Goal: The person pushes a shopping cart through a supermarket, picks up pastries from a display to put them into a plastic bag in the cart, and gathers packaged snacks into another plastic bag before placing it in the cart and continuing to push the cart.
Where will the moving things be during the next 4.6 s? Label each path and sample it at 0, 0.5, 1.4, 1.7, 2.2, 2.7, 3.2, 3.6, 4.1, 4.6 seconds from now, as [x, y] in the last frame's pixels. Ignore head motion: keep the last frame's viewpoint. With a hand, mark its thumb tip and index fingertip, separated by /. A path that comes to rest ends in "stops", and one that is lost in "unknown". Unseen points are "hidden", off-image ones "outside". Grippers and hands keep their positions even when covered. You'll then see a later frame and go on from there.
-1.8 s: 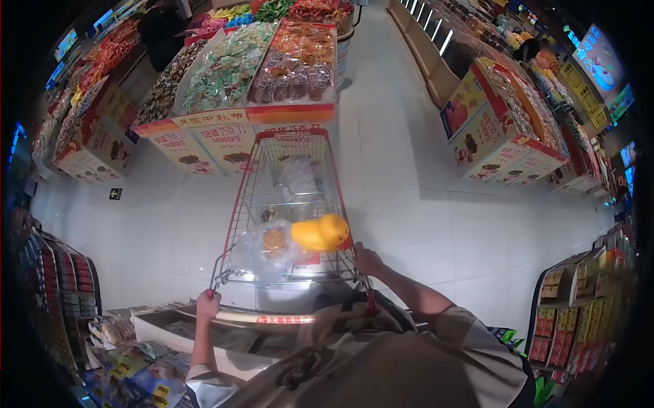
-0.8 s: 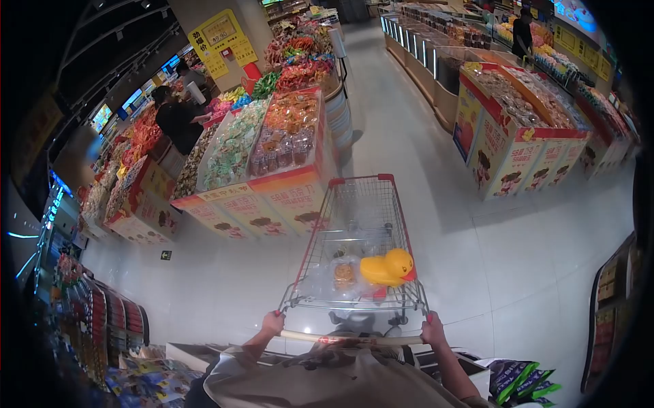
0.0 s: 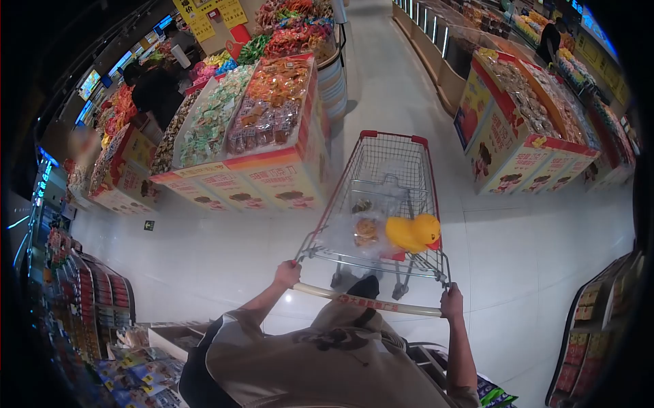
wire shopping cart with red trim: [384, 216] [397, 154] [422, 91] [424, 80] [423, 67] [413, 48] [405, 35] [404, 30] [401, 23] [399, 18]
left hand: [298, 265]/[299, 272] [334, 196]/[333, 204] [376, 120]/[375, 129] [383, 109]/[378, 114] [389, 90]/[390, 96] [387, 66]/[385, 71] [379, 54]/[377, 58] [378, 44]/[377, 49] [379, 38]/[379, 42] [378, 30]/[377, 34]
right hand: [448, 292]/[448, 289] [472, 221]/[470, 220] [482, 134]/[482, 136] [479, 116]/[480, 118] [476, 100]/[477, 102] [464, 76]/[466, 79] [450, 53]/[452, 56] [445, 51]/[446, 52] [439, 36]/[441, 38] [433, 30]/[435, 30]

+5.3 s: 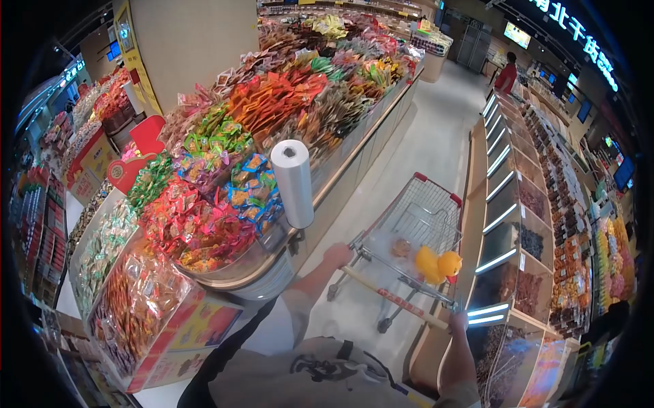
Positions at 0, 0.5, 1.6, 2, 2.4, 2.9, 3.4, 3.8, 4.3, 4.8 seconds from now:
wire shopping cart with red trim: [411, 243] [416, 213] [449, 175] [448, 163] [443, 151] [432, 140] [434, 134] [439, 126] [448, 119] [447, 114]
left hand: [349, 253]/[345, 257] [355, 219]/[351, 221] [384, 178]/[379, 180] [393, 169]/[388, 173] [398, 156]/[394, 160] [400, 137]/[397, 140] [405, 129]/[402, 132] [411, 125]/[410, 129] [421, 120]/[419, 124] [424, 116]/[422, 119]
right hand: [453, 315]/[455, 316] [452, 289]/[457, 290] [475, 224]/[476, 224] [478, 209]/[478, 210] [476, 196]/[478, 197] [471, 179]/[474, 181] [472, 171]/[475, 174] [476, 160]/[479, 163] [481, 147]/[483, 150] [481, 142]/[484, 144]

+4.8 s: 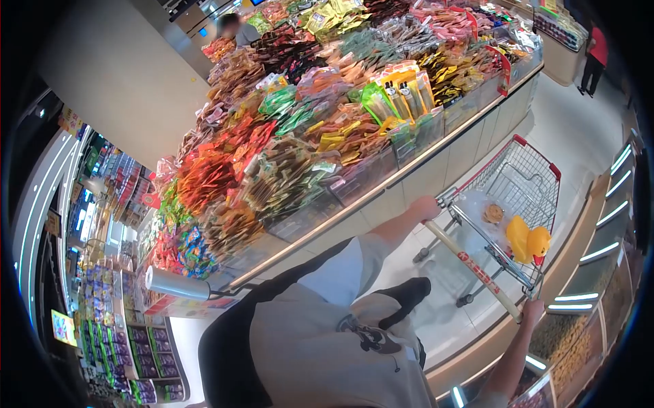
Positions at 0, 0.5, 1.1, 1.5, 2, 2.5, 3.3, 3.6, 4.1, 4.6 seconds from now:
wire shopping cart with red trim: [499, 214] [516, 188] [529, 172] [541, 164] [566, 152] [569, 149] [567, 141] [567, 136] [569, 128] [576, 118]
left hand: [434, 210]/[429, 215] [461, 182]/[455, 187] [482, 163]/[479, 164] [496, 157]/[493, 160] [521, 145]/[515, 149] [529, 142]/[524, 146] [528, 131]/[524, 136] [533, 130]/[529, 134] [542, 120]/[537, 123] [553, 113]/[549, 116]
right hand: [531, 300]/[535, 304] [549, 271]/[552, 276] [562, 247]/[564, 253] [572, 239]/[574, 246] [589, 221]/[589, 225] [592, 212]/[593, 216] [592, 207]/[593, 210] [594, 206]/[595, 208] [598, 191]/[599, 195] [606, 177]/[607, 179]

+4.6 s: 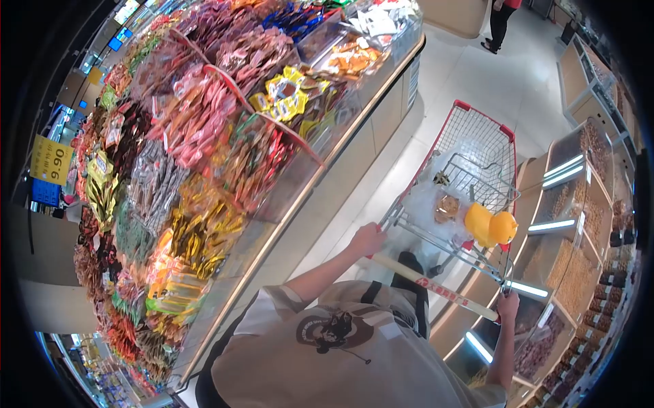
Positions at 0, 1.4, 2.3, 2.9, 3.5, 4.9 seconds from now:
wire shopping cart with red trim: [457, 202] [479, 95] [476, 79] [485, 63] [486, 67] [496, 69]
left hand: [384, 234]/[377, 234] [419, 102]/[416, 110] [435, 78]/[432, 86] [444, 70]/[444, 76] [447, 70]/[444, 76] [456, 70]/[451, 73]
right hand: [504, 292]/[507, 292] [527, 178]/[530, 176] [535, 152]/[536, 149] [539, 121]/[539, 122] [539, 129]/[539, 129] [543, 129]/[544, 129]

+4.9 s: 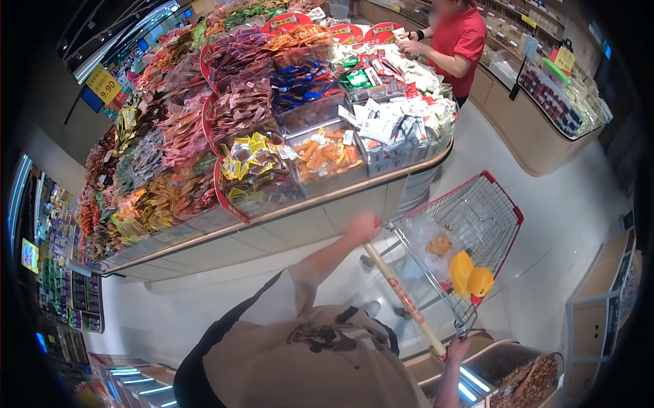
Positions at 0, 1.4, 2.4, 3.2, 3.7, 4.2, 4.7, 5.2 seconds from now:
wire shopping cart with red trim: [450, 250] [398, 303] [367, 303] [349, 295] [346, 290] stops
left hand: [378, 229]/[373, 228] [322, 290]/[318, 288] [286, 303]/[286, 302] [272, 289]/[272, 287] stops
right hand: [457, 338]/[460, 338] [416, 384]/[419, 385] [407, 383]/[411, 380] [384, 378]/[387, 377] stops

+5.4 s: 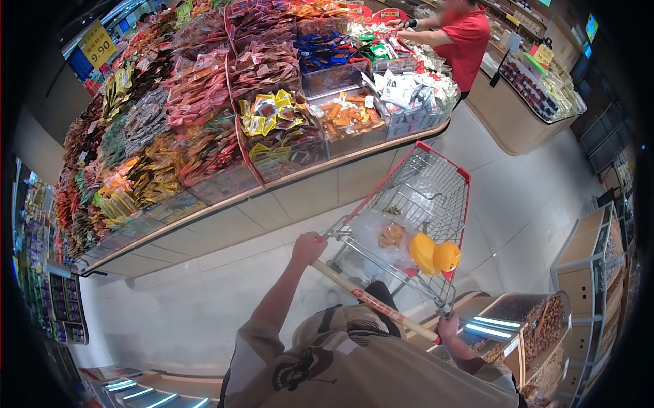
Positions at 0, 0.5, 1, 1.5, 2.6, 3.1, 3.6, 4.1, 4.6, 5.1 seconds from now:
wire shopping cart with red trim: [404, 232] [405, 231] [404, 232] [403, 231] [407, 227] [406, 228] [407, 229] [408, 229] [412, 232] [417, 235]
left hand: [324, 242]/[320, 243] [325, 243]/[321, 243] [325, 243]/[321, 244] [324, 242]/[322, 245] [329, 239]/[325, 241] [329, 240]/[325, 241] [329, 241]/[325, 243] [332, 244]/[328, 246] [340, 252]/[334, 251] [354, 265]/[349, 265]
right hand: [444, 318]/[445, 316] [445, 317]/[447, 315] [444, 317]/[447, 316] [443, 316]/[447, 314] [446, 313]/[449, 312] [446, 312]/[449, 311] [446, 312]/[449, 311] [450, 312]/[454, 309] [457, 312]/[462, 308] [473, 307]/[474, 308]

